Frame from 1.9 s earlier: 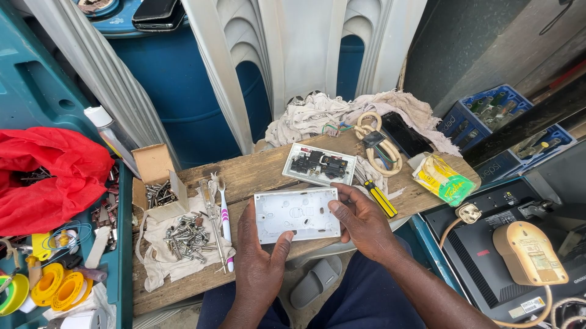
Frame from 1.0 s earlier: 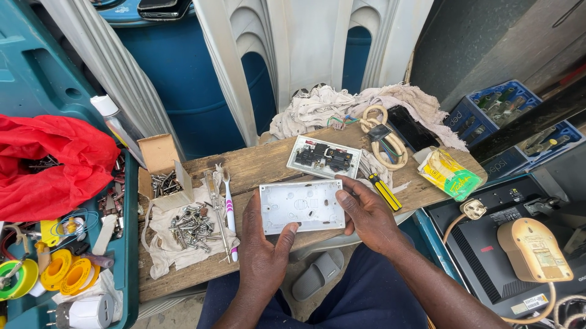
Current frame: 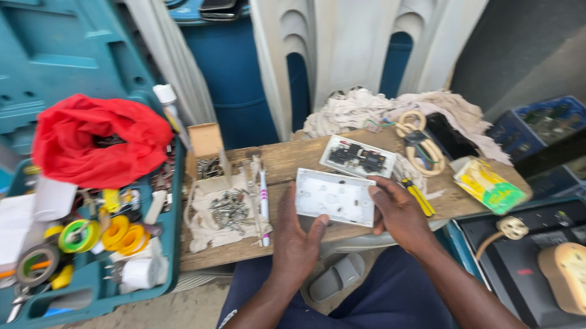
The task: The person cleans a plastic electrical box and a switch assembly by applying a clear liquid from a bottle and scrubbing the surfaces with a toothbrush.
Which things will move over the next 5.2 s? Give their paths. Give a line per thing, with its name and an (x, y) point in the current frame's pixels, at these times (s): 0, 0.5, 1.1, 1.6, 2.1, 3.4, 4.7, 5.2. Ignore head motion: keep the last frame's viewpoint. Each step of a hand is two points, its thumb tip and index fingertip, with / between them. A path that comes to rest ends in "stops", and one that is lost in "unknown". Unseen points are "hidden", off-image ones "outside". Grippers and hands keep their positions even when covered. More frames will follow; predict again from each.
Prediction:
white plastic electrical box: (335, 197) (333, 202) (325, 202) (325, 202) (325, 202) (337, 192) (325, 203) (324, 206)
clear bottle with white cap: (174, 117) (174, 117) (177, 119) (178, 122) (161, 73) (453, 127) (416, 157) (414, 158)
left hand: (323, 217)/(290, 187) (319, 218)/(305, 191) (167, 85)/(150, 59) (179, 93)/(163, 88) (121, 54)/(83, 51) (321, 185)/(315, 170) (289, 179)/(332, 178) (295, 183)/(328, 180)
right hand: (373, 190)/(367, 180) (366, 188)/(362, 181) (371, 190)/(367, 186) (374, 192)/(367, 191) (381, 189)/(376, 186) (504, 107)/(480, 117) (435, 138)/(440, 113) (434, 142)/(439, 116)

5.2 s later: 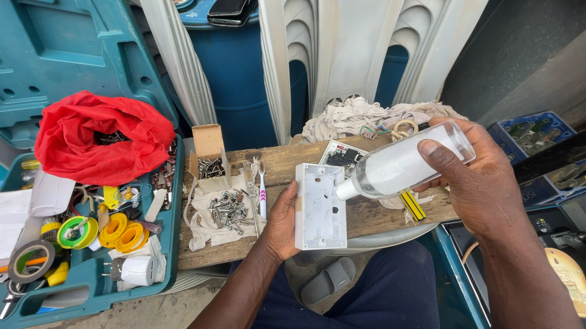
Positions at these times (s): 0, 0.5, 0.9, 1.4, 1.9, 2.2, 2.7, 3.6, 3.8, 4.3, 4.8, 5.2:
clear bottle with white cap: (407, 162) (396, 169) (392, 167) (408, 158) (405, 176) (388, 184) (429, 174) (415, 165) (413, 154) (415, 150) (432, 149) (426, 152)
left hand: (293, 183)/(324, 182) (284, 180)/(330, 176) (289, 183)/(335, 183) (292, 183)/(334, 183) (297, 184)/(331, 179) (294, 182)/(334, 179) (296, 185)/(329, 179) (299, 184)/(335, 182) (299, 181)/(336, 182) (306, 181)/(345, 189) stops
right hand: (427, 146)/(431, 123) (411, 154)/(418, 132) (401, 162)/(414, 131) (419, 160)/(446, 118) (408, 175)/(423, 136) (395, 180)/(408, 137) (430, 175)/(448, 130) (423, 164)/(448, 124) (423, 154)/(452, 118) (421, 153)/(453, 117) (439, 149)/(469, 115) (437, 148)/(461, 116)

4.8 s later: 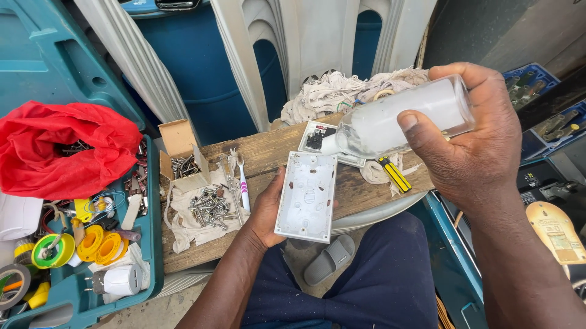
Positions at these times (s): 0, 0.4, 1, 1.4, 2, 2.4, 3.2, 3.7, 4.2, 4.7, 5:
white plastic electrical box: (307, 196) (307, 195) (307, 194) (308, 193) (315, 177) (316, 174) (319, 161) (311, 195) (310, 188) (314, 175) (308, 196)
clear bottle with white cap: (400, 119) (396, 123) (392, 130) (377, 119) (140, 100) (116, 83) (139, 110) (142, 115) stops
white and pink toothbrush: (244, 187) (244, 187) (244, 187) (244, 187) (244, 187) (244, 187) (244, 187) (244, 187) (244, 187) (248, 195) (245, 138)
left hand: (280, 168)/(324, 169) (279, 168)/(324, 168) (278, 168)/(320, 167) (278, 169)/(322, 172) (274, 167)/(304, 173) (283, 158)/(307, 167) (283, 161)/(299, 171) (286, 173)/(319, 172) (297, 174)/(311, 174) (306, 181)/(309, 183) (295, 172)/(313, 165)
right hand: (408, 118)/(437, 76) (407, 118)/(429, 79) (408, 116)/(416, 87) (406, 105)/(385, 108) (153, 129)/(162, 109) (128, 121)/(143, 87) (123, 112)/(153, 102) (270, 29)/(276, 43) (250, 164)/(253, 173) (238, 170)/(249, 175) (232, 117)/(244, 132)

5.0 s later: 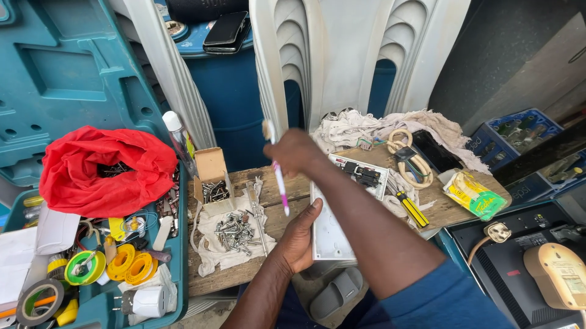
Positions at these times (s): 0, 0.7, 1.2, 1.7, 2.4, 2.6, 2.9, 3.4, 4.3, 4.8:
white plastic electrical box: (331, 227) (332, 215) (329, 216) (329, 214) (333, 216) (320, 217) (319, 219) (322, 219) (318, 215) (324, 217)
white and pink toothbrush: (277, 169) (374, 242) (364, 237) (351, 233) (354, 218) (344, 238) (348, 237) (352, 232) (358, 232) (360, 216)
left hand: (321, 202)/(336, 197) (302, 199)/(345, 194) (308, 204)/(326, 193) (309, 201)/(322, 187) (303, 197)/(326, 181) (291, 197)/(323, 190) (293, 200)/(316, 185) (296, 200)/(314, 178) (296, 197)/(321, 190) (304, 203)/(327, 192)
right hand: (266, 149)/(275, 164) (382, 254)/(376, 248) (372, 242)/(374, 251) (364, 241)/(363, 241) (366, 225)/(362, 226) (352, 246)/(357, 253) (354, 244)/(358, 255) (360, 240)/(369, 251) (367, 235)/(372, 242) (369, 219)/(375, 223)

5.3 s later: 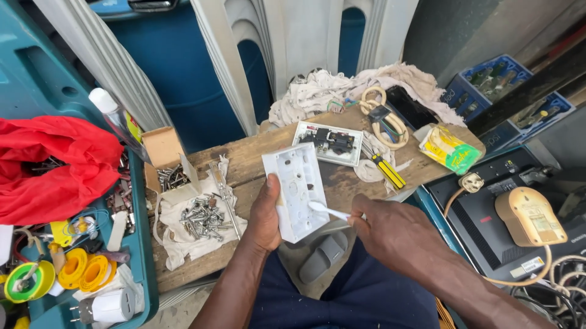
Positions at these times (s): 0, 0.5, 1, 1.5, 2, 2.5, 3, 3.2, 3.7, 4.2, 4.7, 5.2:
white and pink toothbrush: (345, 216) (340, 221) (341, 220) (346, 222) (326, 240) (318, 248) (315, 240) (319, 248) (347, 234) (337, 239) (336, 237) (336, 229)
left hand: (271, 179)/(300, 165) (267, 179)/(291, 168) (264, 178)/(291, 166) (266, 181)/(293, 167) (265, 183)/(287, 166) (264, 187)/(286, 167) (259, 183)/(281, 164) (260, 184)/(283, 167) (262, 185)/(283, 166) (263, 188)/(283, 167) (265, 186)/(284, 168) (261, 182)/(283, 167)
right hand: (353, 221)/(364, 221) (344, 223)/(354, 230) (349, 221)/(355, 227) (356, 228)/(354, 227) (341, 247)/(330, 244) (329, 271)/(331, 265) (328, 261)/(323, 250) (330, 263)/(323, 253) (356, 249)/(347, 242) (347, 250)/(348, 250) (345, 246)/(335, 243) (344, 236)/(336, 229)

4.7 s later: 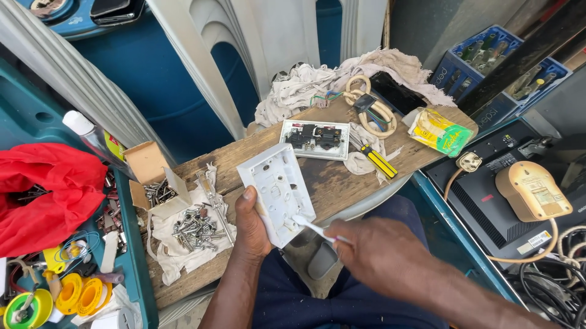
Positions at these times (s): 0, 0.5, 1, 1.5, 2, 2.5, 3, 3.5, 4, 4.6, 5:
white plastic electrical box: (277, 194) (276, 192) (274, 191) (279, 197) (272, 194) (279, 199) (280, 204) (282, 204) (275, 192) (269, 189) (285, 184)
white and pink toothbrush: (328, 235) (328, 226) (306, 198) (299, 191) (294, 203) (270, 228) (286, 243) (262, 228) (306, 231) (310, 219) (313, 223)
left hand: (251, 191)/(272, 170) (247, 187)/(270, 169) (242, 184)/(269, 163) (238, 178)/(295, 163) (237, 176)/(286, 156) (222, 179)/(264, 162) (230, 180)/(267, 164) (233, 183)/(270, 169) (219, 183)/(240, 161) (249, 178)/(243, 182) (276, 188)/(255, 176)
right hand: (337, 244)/(328, 241) (336, 233)/(329, 227) (318, 216)/(313, 199) (308, 210)/(299, 193) (299, 218)/(295, 200) (279, 247)/(275, 236) (294, 264)/(286, 244) (266, 244)/(264, 230) (313, 244)/(311, 225) (321, 232)/(312, 210) (328, 238)/(309, 217)

